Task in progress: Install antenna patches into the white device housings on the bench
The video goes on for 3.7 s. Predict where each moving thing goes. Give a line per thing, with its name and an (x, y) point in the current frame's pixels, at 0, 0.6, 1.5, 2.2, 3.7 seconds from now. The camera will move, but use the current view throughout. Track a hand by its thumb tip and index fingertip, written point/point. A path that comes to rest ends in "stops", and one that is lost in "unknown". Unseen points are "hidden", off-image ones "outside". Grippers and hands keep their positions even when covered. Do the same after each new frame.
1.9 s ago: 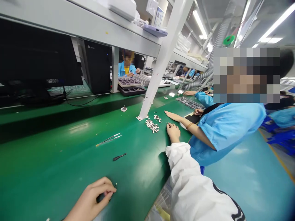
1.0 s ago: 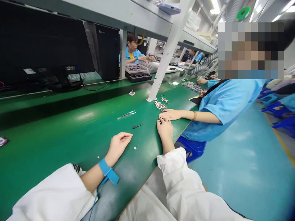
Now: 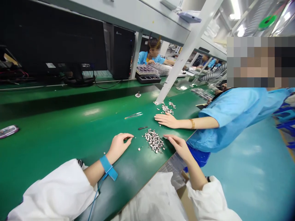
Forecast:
pile of small antenna patches: (154, 141) (155, 141) (156, 140) (129, 144) (129, 144)
single antenna patch with lead: (133, 137) (127, 133) (117, 128) (118, 129) (115, 129)
left hand: (131, 139)/(134, 138) (138, 147)/(142, 147) (116, 131)/(118, 130) (116, 131)/(119, 130) (148, 179)/(152, 179)
right hand: (169, 138)/(164, 136) (160, 150)/(152, 135) (153, 138)/(147, 130) (139, 130)/(136, 126) (136, 131)/(132, 130)

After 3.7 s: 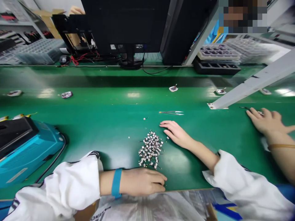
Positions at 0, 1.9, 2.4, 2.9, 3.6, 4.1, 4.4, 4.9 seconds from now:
black plastic pry tool: hidden (229, 91) hidden hidden hidden (167, 121) stops
white device housing with circuit board: (173, 89) (173, 89) (173, 89) (173, 89) (161, 96) (157, 122) (159, 121) (159, 121)
single antenna patch with lead: (144, 118) (150, 121) (148, 111) (145, 110) (141, 109) (154, 123) (156, 124) (156, 125)
left hand: (159, 189)/(164, 191) (149, 120)/(152, 122) (147, 112)/(149, 113) (161, 111)/(161, 112) (141, 112)/(143, 112) (153, 124)/(155, 124) (155, 126)/(156, 125) (155, 125)/(156, 126)
right hand: (166, 131)/(161, 127) (202, 97)/(197, 98) unknown

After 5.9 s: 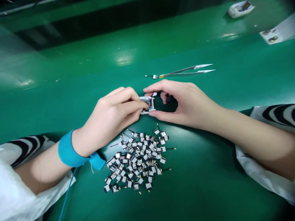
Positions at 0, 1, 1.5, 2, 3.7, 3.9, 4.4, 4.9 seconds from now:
black plastic pry tool: (170, 98) (169, 91) (161, 100) hidden hidden hidden hidden hidden
white device housing with circuit board: (146, 104) (146, 106) (144, 105) (146, 101) hidden hidden hidden (153, 102)
right hand: (150, 112)/(145, 94) (162, 96)/(155, 81) (152, 106)/(151, 102) (152, 108)/(145, 100) unknown

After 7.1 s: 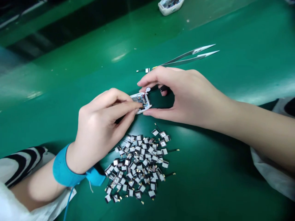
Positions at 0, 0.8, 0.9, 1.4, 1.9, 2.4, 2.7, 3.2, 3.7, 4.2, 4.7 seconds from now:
black plastic pry tool: (164, 88) (162, 86) (159, 88) (157, 90) (158, 89) (155, 93) (152, 97) (157, 92) stops
right hand: (145, 113)/(140, 89) (154, 94)/(149, 83) (153, 98)/(156, 89) (148, 101)/(163, 96) (149, 105)/(163, 98) (146, 105)/(158, 100) (148, 97)/(155, 103) (147, 96)/(162, 102) (146, 98)/(164, 101) (144, 102)/(168, 100) (144, 103)/(170, 101)

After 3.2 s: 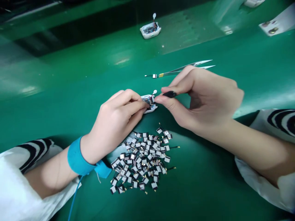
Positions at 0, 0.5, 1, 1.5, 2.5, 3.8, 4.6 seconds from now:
black plastic pry tool: (168, 95) (167, 95) (169, 94) (169, 94) (163, 98) (172, 89) (171, 89)
right hand: (159, 98)/(171, 103) (158, 99)/(172, 103) (157, 102)/(175, 102) (156, 103)/(178, 103) (159, 96)/(170, 106) (161, 93)/(177, 97) (161, 92)/(182, 96)

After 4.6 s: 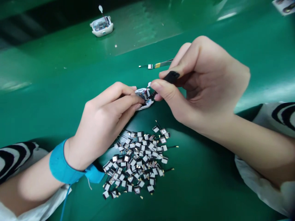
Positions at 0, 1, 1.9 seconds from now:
right hand: (155, 84)/(180, 89) (156, 83)/(169, 79) (148, 89)/(163, 87)

